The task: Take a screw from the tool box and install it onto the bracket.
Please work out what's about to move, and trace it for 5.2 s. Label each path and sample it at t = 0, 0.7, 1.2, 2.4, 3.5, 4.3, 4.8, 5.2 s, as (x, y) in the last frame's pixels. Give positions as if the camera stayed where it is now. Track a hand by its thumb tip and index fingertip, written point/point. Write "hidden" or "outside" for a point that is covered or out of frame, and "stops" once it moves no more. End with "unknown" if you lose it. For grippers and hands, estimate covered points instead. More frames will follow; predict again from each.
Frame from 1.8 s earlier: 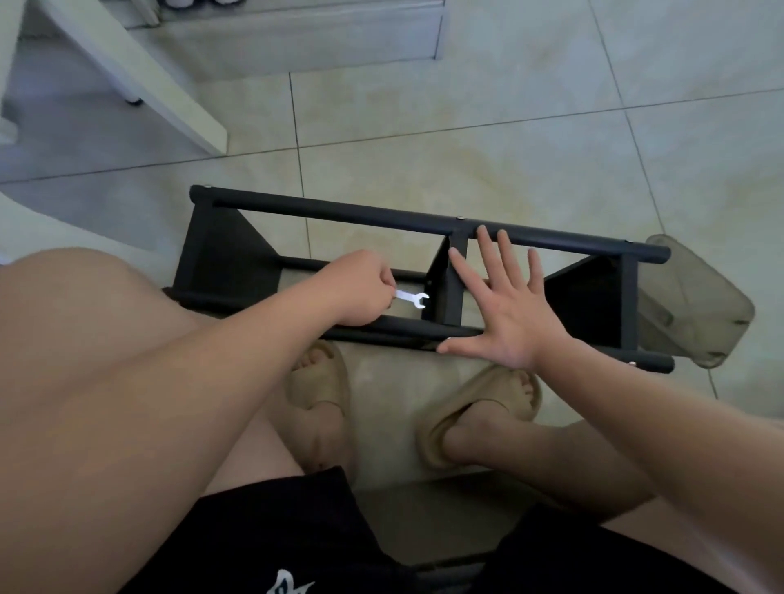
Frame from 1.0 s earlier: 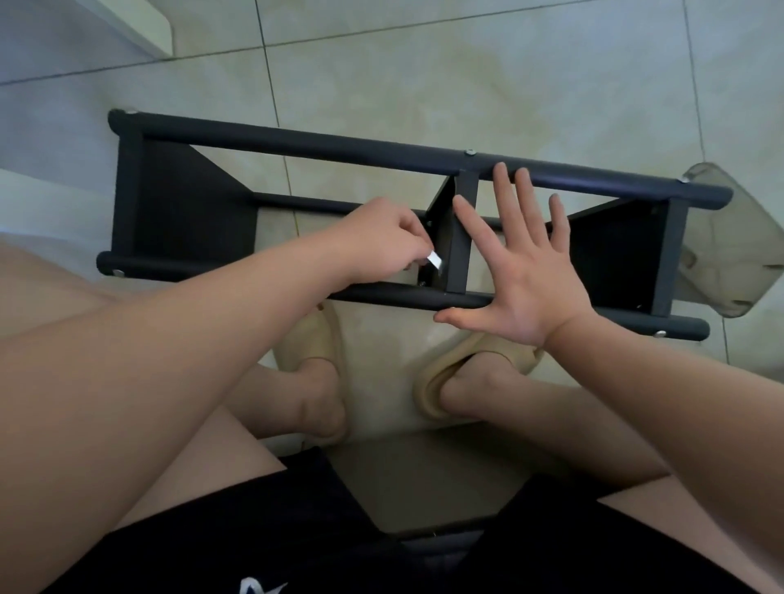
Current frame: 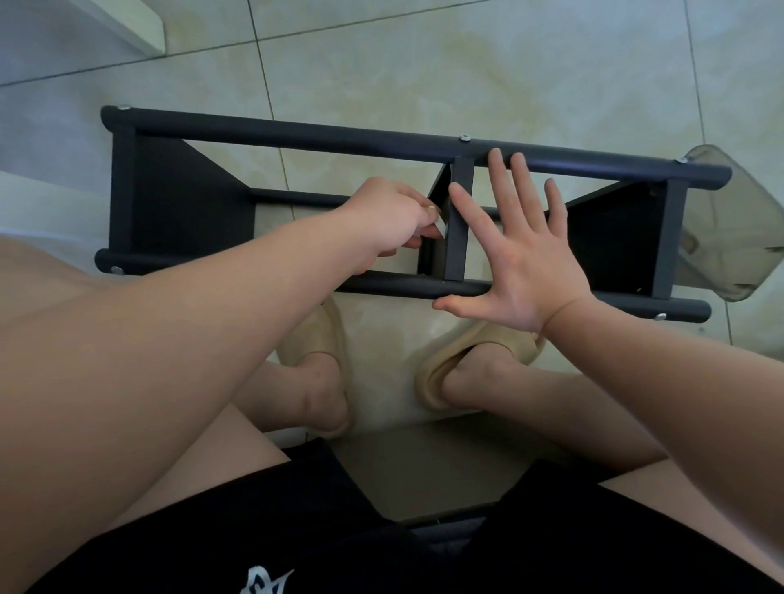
small silver wrench: (440, 225) (439, 233) (437, 239) (428, 253) (432, 235) (439, 223) (437, 229) (439, 232)
left hand: (434, 205)/(437, 208) (434, 218)/(438, 225) (425, 224)/(435, 233) (408, 250)/(422, 263) (421, 226)/(431, 233) (432, 200)/(436, 205) (433, 203)/(436, 210) (432, 215)/(435, 223)

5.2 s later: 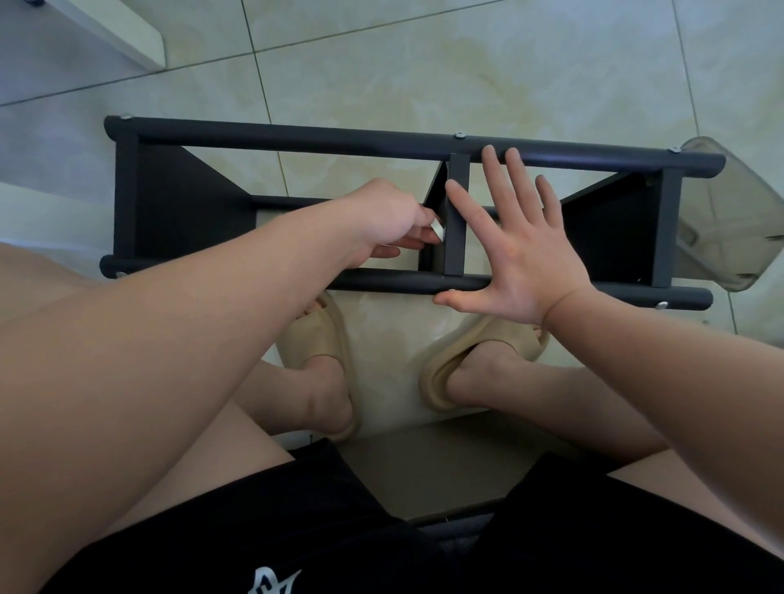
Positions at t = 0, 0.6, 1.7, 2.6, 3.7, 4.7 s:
small silver wrench: (437, 229) (435, 236) (429, 256) (432, 241) (436, 228) (434, 237)
left hand: (430, 213)/(433, 221) (420, 220)/(429, 232) (407, 256)/(418, 261) (432, 219)/(434, 222) (425, 211)/(436, 219) (419, 224)/(428, 233)

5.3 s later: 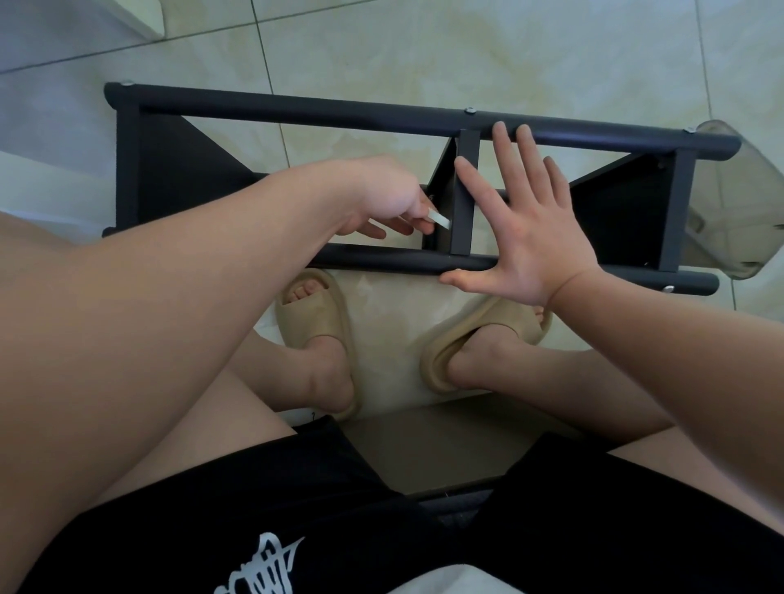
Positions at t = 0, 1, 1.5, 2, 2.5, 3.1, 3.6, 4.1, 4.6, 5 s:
small silver wrench: (437, 219) (425, 228) (441, 217) (445, 202) (443, 209) (444, 213) (441, 215) (437, 222) (436, 229) (435, 234)
left hand: (419, 209)/(434, 217) (397, 216)/(417, 229) (438, 194)/(443, 203) (437, 185)/(441, 186) (434, 190)/(442, 197) (436, 197)/(444, 205) (431, 200)/(436, 208) (419, 212)/(429, 220) (418, 225)/(426, 234) (415, 236)/(425, 243)

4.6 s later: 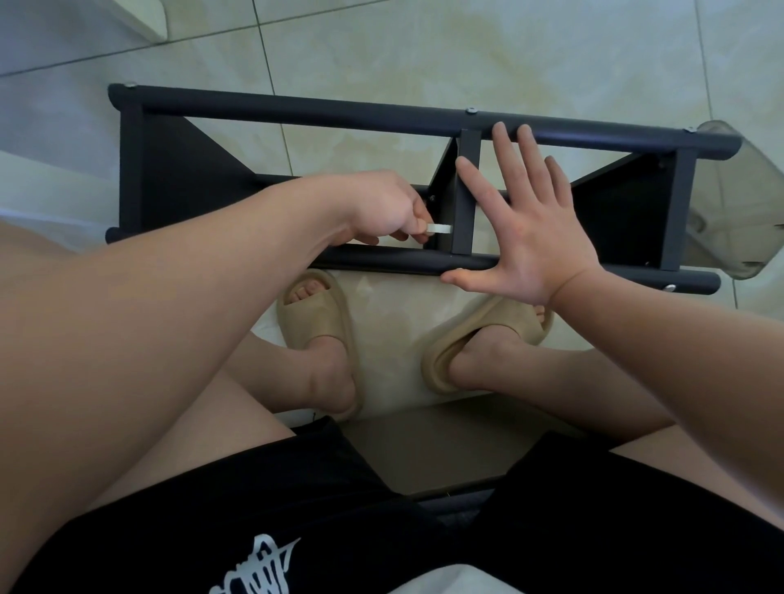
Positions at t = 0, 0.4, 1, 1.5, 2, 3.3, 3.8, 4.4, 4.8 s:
small silver wrench: (437, 229) (437, 233) (441, 219) (444, 215) (445, 210) (442, 215) (440, 221) (436, 230) (419, 170)
left hand: (419, 225)/(427, 234) (416, 235)/(426, 242) (438, 201)/(441, 207) (447, 191)/(443, 197) (441, 189)/(443, 199) (432, 201)/(437, 209) (420, 210)/(433, 219) (416, 226)/(429, 231) (389, 146)/(387, 159)

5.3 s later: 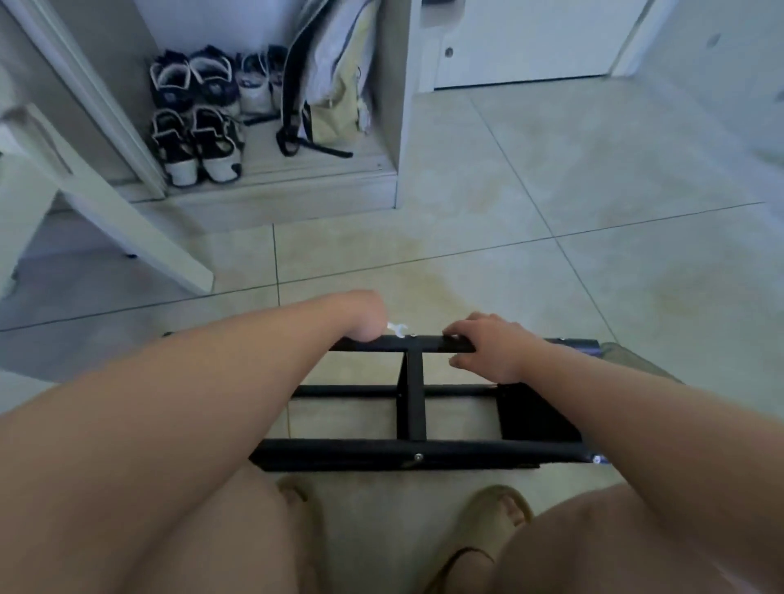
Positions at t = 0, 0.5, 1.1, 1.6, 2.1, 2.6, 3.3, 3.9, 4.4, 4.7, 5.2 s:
small silver wrench: (396, 328) (388, 305) (389, 318) (387, 379) (372, 380) (386, 386) (391, 376) (392, 366) (392, 370) (392, 374) (389, 378)
black three-tier shelf rack: (410, 396) (408, 375) (400, 328) (398, 342) stops
left hand: (370, 321)/(368, 336) (361, 315)/(371, 333) (366, 316)/(365, 318) (366, 379)/(365, 391) (359, 369)/(360, 376) (379, 388)/(383, 383) (390, 367)/(390, 370) (390, 360)/(392, 361) (391, 362)/(392, 366) (391, 368)/(393, 371) (384, 375)/(385, 376)
right hand: (449, 356)/(442, 331) (459, 328)/(462, 327) (459, 346)/(457, 338) (448, 413)/(451, 400) (395, 408)/(398, 341) stops

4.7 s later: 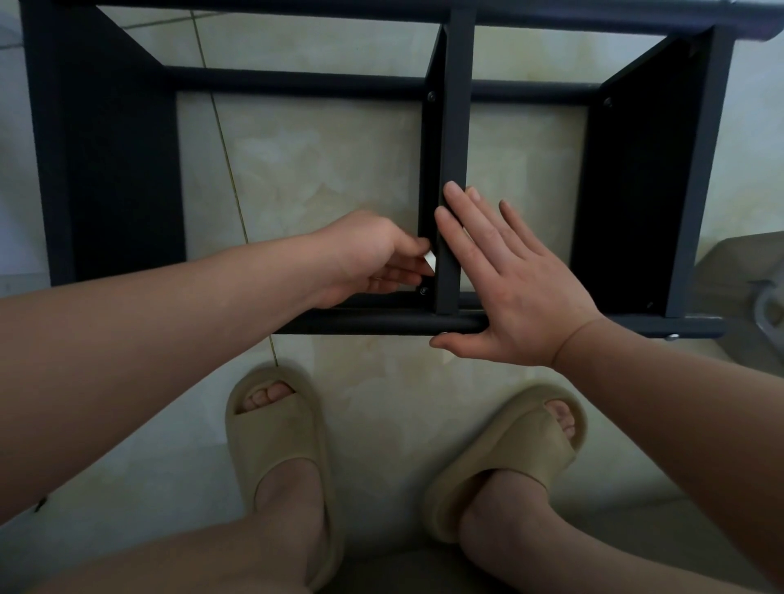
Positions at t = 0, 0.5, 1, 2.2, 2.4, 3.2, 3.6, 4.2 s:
small silver wrench: (430, 260) (424, 268) (420, 277) (428, 254) (429, 246) (430, 255) (430, 258) (427, 267)
left hand: (429, 246)/(433, 257) (413, 258)/(416, 267) (402, 279)/(412, 284) (424, 243)/(429, 249) (421, 234)/(427, 242) (432, 241)/(429, 245) (428, 246)/(430, 250) (418, 261)/(425, 266)

